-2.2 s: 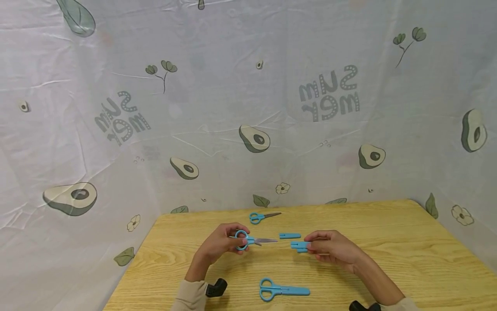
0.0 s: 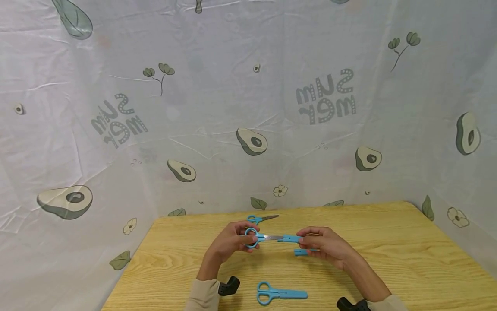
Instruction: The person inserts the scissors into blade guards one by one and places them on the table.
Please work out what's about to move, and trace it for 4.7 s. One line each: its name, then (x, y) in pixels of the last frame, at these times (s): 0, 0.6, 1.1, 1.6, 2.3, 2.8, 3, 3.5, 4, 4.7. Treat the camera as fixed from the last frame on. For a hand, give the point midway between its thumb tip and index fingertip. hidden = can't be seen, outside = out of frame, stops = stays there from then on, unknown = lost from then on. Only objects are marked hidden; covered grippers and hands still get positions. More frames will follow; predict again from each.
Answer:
blue-handled scissors: (262, 238) (266, 241) (267, 242) (267, 242) (268, 241) (272, 242) (271, 244) stops
blue blade guard: (294, 239) (292, 241) (291, 242) (288, 242) (289, 242) (292, 243) (292, 245) (290, 246) stops
left hand: (264, 236) (268, 238) (269, 239) (269, 239) (271, 239) (275, 239) (274, 241) stops
right hand: (303, 237) (302, 239) (301, 241) (297, 240) (297, 240) (299, 239) (298, 241) (297, 243) stops

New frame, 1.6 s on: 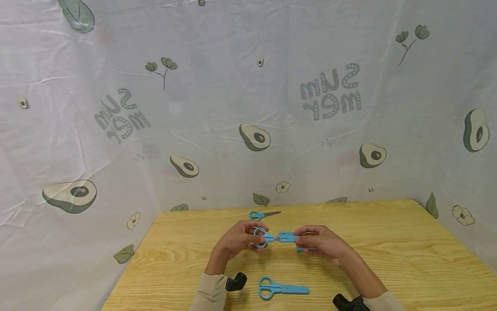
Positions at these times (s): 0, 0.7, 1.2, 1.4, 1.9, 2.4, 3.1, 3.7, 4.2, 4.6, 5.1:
left hand: (272, 235) (273, 235) (277, 235) (276, 238) (276, 239) (276, 238) (277, 240) (279, 240) (280, 241) (281, 242) (282, 244)

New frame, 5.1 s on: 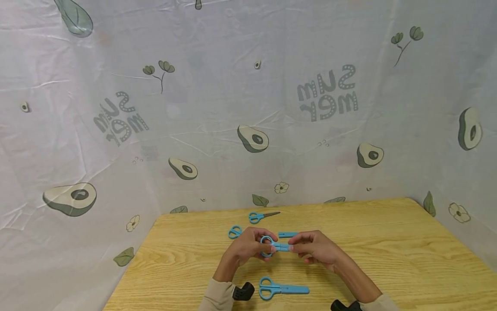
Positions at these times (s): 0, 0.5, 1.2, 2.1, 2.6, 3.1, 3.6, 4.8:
blue-handled scissors: (274, 246) (275, 251) (275, 256) (273, 261) (274, 264) (273, 265) (271, 267) (270, 273)
blue blade guard: (287, 248) (288, 252) (289, 258) (289, 265) (290, 268) (290, 270) (290, 273) (288, 275)
left hand: (281, 245) (282, 249) (281, 254) (277, 259) (274, 259) (273, 260) (270, 262) (257, 250)
right hand: (293, 244) (294, 250) (297, 257) (300, 264) (301, 269) (301, 270) (304, 271) (311, 260)

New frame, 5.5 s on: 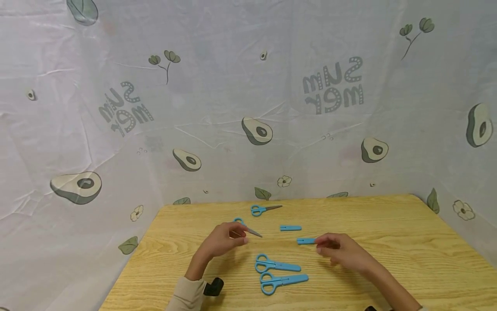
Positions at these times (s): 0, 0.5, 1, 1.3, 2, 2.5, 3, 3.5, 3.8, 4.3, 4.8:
left hand: (253, 236) (248, 228) (245, 223) (245, 223) (245, 219) (246, 220) (247, 222) (247, 226) (247, 228) (245, 233) (243, 234)
right hand: (321, 246) (325, 242) (323, 239) (323, 239) (314, 235) (315, 237) (314, 239) (314, 243) (314, 244) stops

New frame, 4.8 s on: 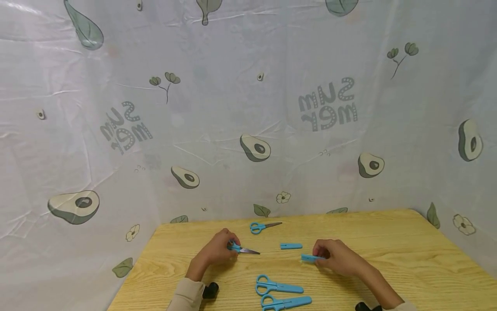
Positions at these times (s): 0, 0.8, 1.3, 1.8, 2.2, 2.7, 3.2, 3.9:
blue-handled scissors: (241, 250) (238, 247) (238, 252) (236, 253) (238, 253) (247, 251) (254, 249) (262, 247)
blue blade guard: (312, 259) (319, 261) (320, 262) (317, 264) (317, 266) (312, 261) (309, 255) (302, 250)
left hand: (242, 251) (241, 244) (241, 248) (237, 249) (239, 249) (248, 247) (255, 245) (264, 243)
right hand: (319, 262) (325, 261) (326, 259) (323, 260) (323, 264) (318, 258) (316, 252) (309, 248)

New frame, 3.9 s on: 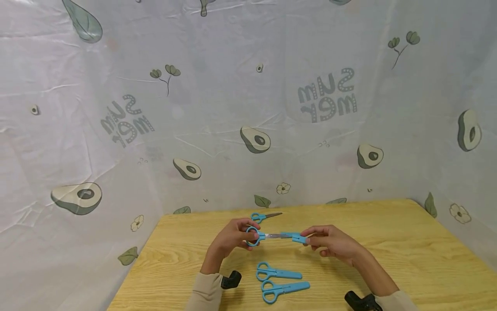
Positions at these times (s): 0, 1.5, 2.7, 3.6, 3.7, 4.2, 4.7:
blue-handled scissors: (262, 237) (266, 239) (269, 238) (271, 239) stops
blue blade guard: (301, 239) (299, 241) (293, 240) stops
left hand: (264, 233) (268, 235) (271, 234) (273, 234) stops
right hand: (308, 237) (305, 238) (299, 237) stops

